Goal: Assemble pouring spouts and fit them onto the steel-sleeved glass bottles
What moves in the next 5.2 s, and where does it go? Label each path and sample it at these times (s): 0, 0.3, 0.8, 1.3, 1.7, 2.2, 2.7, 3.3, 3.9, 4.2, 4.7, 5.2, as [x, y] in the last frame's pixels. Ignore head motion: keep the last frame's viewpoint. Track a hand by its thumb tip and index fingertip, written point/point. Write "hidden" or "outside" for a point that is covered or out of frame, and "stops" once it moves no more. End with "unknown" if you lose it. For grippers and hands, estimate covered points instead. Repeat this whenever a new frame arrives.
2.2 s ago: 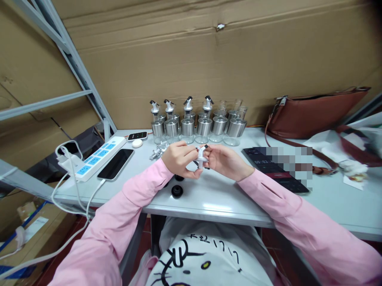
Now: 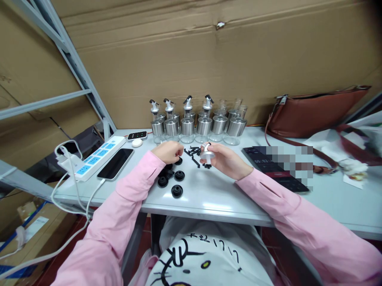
silver pouring spout: [207, 154] [206, 153] [207, 151] [206, 152] [209, 148] [204, 144] [203, 145] [199, 145] stops
round black stopper: hidden hidden [190, 149] [197, 148] [199, 148] [200, 148] [200, 149] [197, 149] [199, 151] [199, 152] [199, 151] [198, 148]
left hand: [175, 156]/[180, 158] [176, 156]/[180, 158] [184, 150]/[184, 150] [191, 151]/[193, 151] [194, 150]/[197, 149] [191, 150]/[197, 149] [195, 155]/[203, 142] [194, 157]/[199, 143] [195, 157]/[200, 147] [196, 157]/[200, 147] [196, 156]/[201, 146] [195, 154]/[199, 143]
right hand: [206, 148]/[205, 150] [206, 148]/[205, 149] [207, 146]/[207, 147] [206, 148]/[205, 147] [210, 144]/[209, 143] [208, 140]/[211, 141] [206, 142]/[207, 141] [198, 159]/[200, 145] [200, 160]/[203, 149] [200, 160]/[204, 149] [200, 158]/[205, 149] [200, 152]/[202, 144]

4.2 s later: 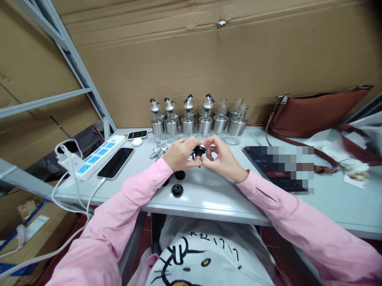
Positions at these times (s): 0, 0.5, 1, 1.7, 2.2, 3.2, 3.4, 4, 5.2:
left hand: [196, 156]/[201, 147] [196, 155]/[202, 146] [196, 154]/[200, 142] [195, 155]/[193, 150] [196, 157]/[191, 152] [196, 151]/[197, 146] [196, 152]/[203, 144] [197, 153]/[201, 144] [191, 151]/[198, 149]
right hand: [200, 159]/[205, 149] [200, 158]/[205, 148] [200, 152]/[203, 144] [201, 154]/[199, 144] [201, 158]/[199, 149] [203, 153]/[206, 146] [202, 151]/[205, 145] [201, 151]/[204, 155] [212, 154]/[212, 156]

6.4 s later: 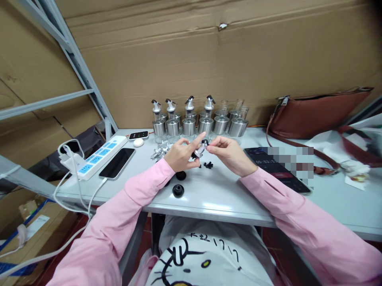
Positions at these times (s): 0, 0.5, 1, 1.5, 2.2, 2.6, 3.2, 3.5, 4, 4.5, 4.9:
silver pouring spout: [200, 150] [200, 150] [199, 152] [200, 154] [200, 155] [200, 153] [205, 148] [214, 139] [231, 124] [250, 107] [221, 135]
black spout lever: [206, 141] [206, 143] [207, 147] [207, 148] [207, 148] [206, 147] [209, 140] [222, 117] [231, 116] [248, 105] [240, 114]
steel-sleeved glass bottle: [221, 126] [221, 126] [221, 126] [221, 126] [221, 126] [221, 126] [221, 126] [221, 126] [222, 125] [226, 120] [208, 163]
left hand: [195, 156]/[207, 135] [195, 156]/[208, 140] [195, 159]/[207, 142] [194, 160]/[207, 143] [195, 160]/[206, 144] [195, 160]/[206, 143] [201, 157]/[204, 134] [198, 155]/[205, 141] [198, 155]/[204, 142] [200, 152]/[200, 134] [212, 165]/[207, 142]
right hand: [206, 149]/[212, 148] [208, 148]/[210, 148] [208, 152]/[201, 148] [209, 154]/[202, 148] [207, 155]/[202, 150] [206, 154]/[202, 150] [206, 138]/[204, 145] [215, 119]/[215, 120] [226, 120]/[225, 119] [233, 108]/[235, 108] [205, 139]/[211, 141]

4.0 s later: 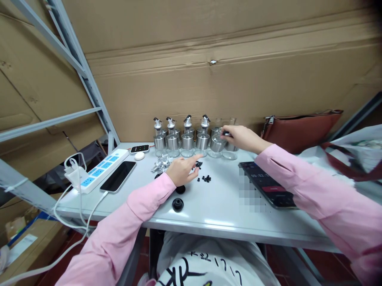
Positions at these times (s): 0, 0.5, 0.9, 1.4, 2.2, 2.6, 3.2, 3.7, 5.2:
silver pouring spout: [226, 141] [240, 128] [216, 151] [221, 151] [212, 143] [211, 144] [216, 144] [215, 145] [226, 142]
round black stopper: hidden hidden hidden [218, 155] [211, 151] [211, 152] [214, 151] [214, 152] hidden
black spout lever: [226, 133] [237, 126] [231, 133] [223, 142] [212, 134] [210, 135] [216, 136] [218, 136] [227, 134]
steel-sleeved glass bottle: [218, 141] [218, 140] [205, 177] [205, 180] [206, 183] [207, 184] [205, 182] [205, 181] [223, 174]
left hand: [196, 168]/[202, 157] [199, 166]/[198, 149] [210, 179]/[205, 157] [211, 188]/[207, 167] [212, 191]/[209, 170] [212, 193]/[210, 165] [211, 190]/[207, 170] [210, 190]/[208, 167] [205, 173]/[207, 162]
right hand: [222, 136]/[220, 135] [225, 128]/[227, 128] [202, 155]/[208, 156] [216, 145]/[216, 137] [216, 134]/[208, 131] [200, 155]/[208, 128] [201, 154]/[213, 137] [200, 155]/[215, 137] [213, 146]/[219, 132]

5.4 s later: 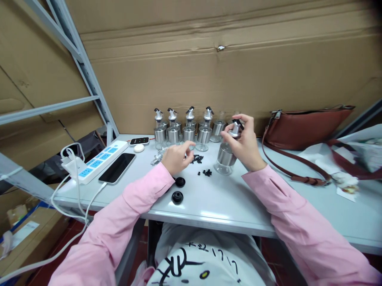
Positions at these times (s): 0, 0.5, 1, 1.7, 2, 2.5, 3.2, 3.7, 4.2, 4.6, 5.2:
silver pouring spout: [236, 130] [229, 125] [225, 119] [224, 116] stops
black spout lever: [239, 122] [231, 117] [226, 113] [225, 110] stops
steel-sleeved glass bottle: [227, 154] [221, 148] [218, 140] [218, 137] stops
silver pouring spout: hidden hidden hidden hidden hidden hidden hidden [170, 155] [175, 154] [178, 156] [189, 152]
left hand: [193, 153]/[195, 147] [185, 148]/[187, 137] [174, 139]/[171, 123] [171, 137]/[170, 124] [168, 134]/[169, 126] [173, 151]/[172, 152] [168, 165]/[164, 147] [179, 162]/[170, 147] [177, 152]/[177, 152] [180, 155]/[181, 156] [185, 150]/[188, 151]
right hand: [222, 133]/[231, 118] [218, 137]/[225, 118] [220, 150]/[217, 133] [213, 154]/[219, 138] [214, 153]/[219, 138] [213, 149]/[220, 130] [211, 149]/[217, 133] [211, 150]/[216, 134] [211, 150]/[216, 135] [211, 148]/[213, 136] [211, 145]/[207, 141]

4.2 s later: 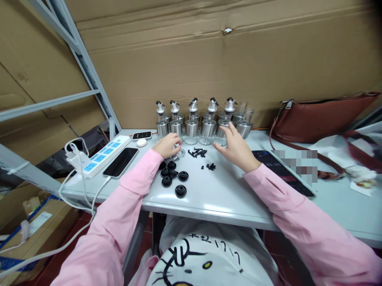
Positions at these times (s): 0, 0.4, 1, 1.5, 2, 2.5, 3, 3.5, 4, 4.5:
silver pouring spout: [177, 148] [181, 150] [192, 145] [199, 149] [199, 151] [201, 151] [202, 153] stops
left hand: [180, 146]/[180, 146] [183, 149]/[184, 150] [188, 143]/[191, 145] [194, 146]/[195, 148] [195, 150]/[196, 150] [205, 166]/[196, 154] [205, 169]/[192, 159] stops
right hand: [215, 143]/[220, 127] [215, 141]/[218, 128] [215, 138]/[210, 134] [207, 144]/[201, 142] [206, 144]/[204, 146] [206, 144]/[206, 147] [205, 145]/[204, 148] [203, 167]/[203, 166] [202, 166]/[202, 166] [203, 152]/[202, 151]

